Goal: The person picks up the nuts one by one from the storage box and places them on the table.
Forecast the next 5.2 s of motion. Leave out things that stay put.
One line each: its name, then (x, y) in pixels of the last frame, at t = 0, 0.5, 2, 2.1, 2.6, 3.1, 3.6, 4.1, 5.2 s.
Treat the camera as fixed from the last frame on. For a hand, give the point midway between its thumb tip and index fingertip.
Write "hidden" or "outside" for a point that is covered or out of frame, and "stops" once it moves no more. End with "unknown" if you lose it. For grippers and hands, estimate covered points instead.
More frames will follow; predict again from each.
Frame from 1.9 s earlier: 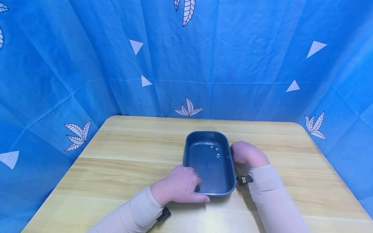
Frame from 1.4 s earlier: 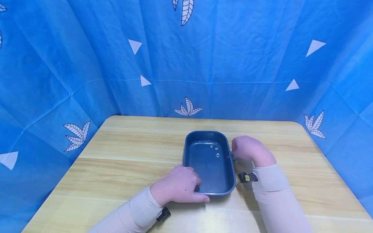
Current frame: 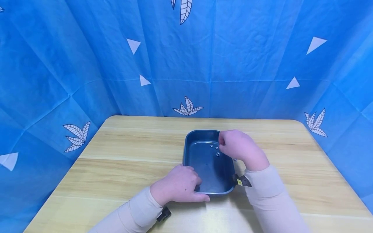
small metal hex nut: (218, 154) (218, 154) hidden hidden hidden hidden hidden hidden (229, 143)
right hand: (220, 146) (215, 148) (210, 158) (210, 157) (210, 158) (209, 159) (208, 158) (209, 151) (232, 143)

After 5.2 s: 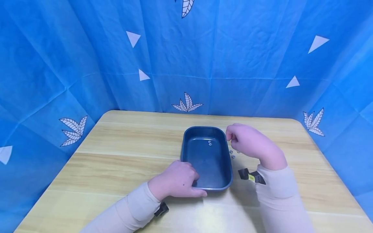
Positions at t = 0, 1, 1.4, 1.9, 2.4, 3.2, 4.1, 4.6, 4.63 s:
small metal hex nut: (228, 140) (236, 140) (234, 141) (230, 145) (230, 146) (231, 148) hidden hidden hidden
right hand: (231, 140) (237, 141) (235, 141) (231, 145) (229, 146) (227, 140) (219, 138) (215, 138) (215, 138)

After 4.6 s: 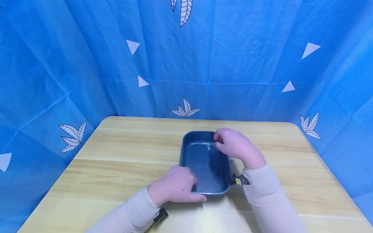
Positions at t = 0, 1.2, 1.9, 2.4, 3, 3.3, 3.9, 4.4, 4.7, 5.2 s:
right hand: (213, 142) (203, 143) (202, 147) (202, 151) (202, 155) (202, 155) (204, 157) (205, 158) (207, 159) (208, 161)

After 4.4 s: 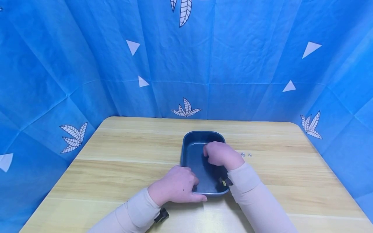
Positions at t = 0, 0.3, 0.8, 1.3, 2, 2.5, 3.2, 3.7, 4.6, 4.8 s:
small metal hex nut: hidden hidden hidden hidden hidden hidden (206, 159) (208, 156) (221, 147) (224, 146)
right hand: (206, 158) (207, 159) (208, 161) (208, 162) (209, 164) (208, 163) (207, 159) (210, 156) (221, 147) (225, 145)

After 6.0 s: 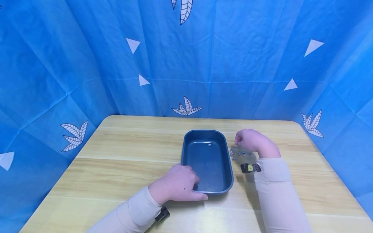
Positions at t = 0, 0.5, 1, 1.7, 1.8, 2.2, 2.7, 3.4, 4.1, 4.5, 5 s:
right hand: (236, 144) (236, 148) (236, 149) (235, 145) (235, 144) (232, 141) (228, 140) (221, 140) (213, 141) (210, 141) (205, 145)

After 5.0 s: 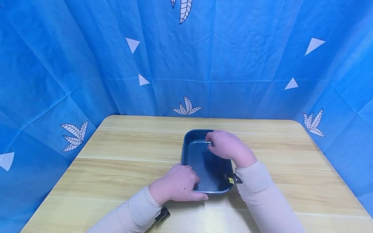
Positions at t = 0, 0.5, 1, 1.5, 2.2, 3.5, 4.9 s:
small metal hex nut: (209, 144) (209, 144) hidden hidden hidden (208, 158) (208, 154)
right hand: (206, 145) (205, 149) (204, 150) (205, 153) (207, 155) (210, 158) (210, 153)

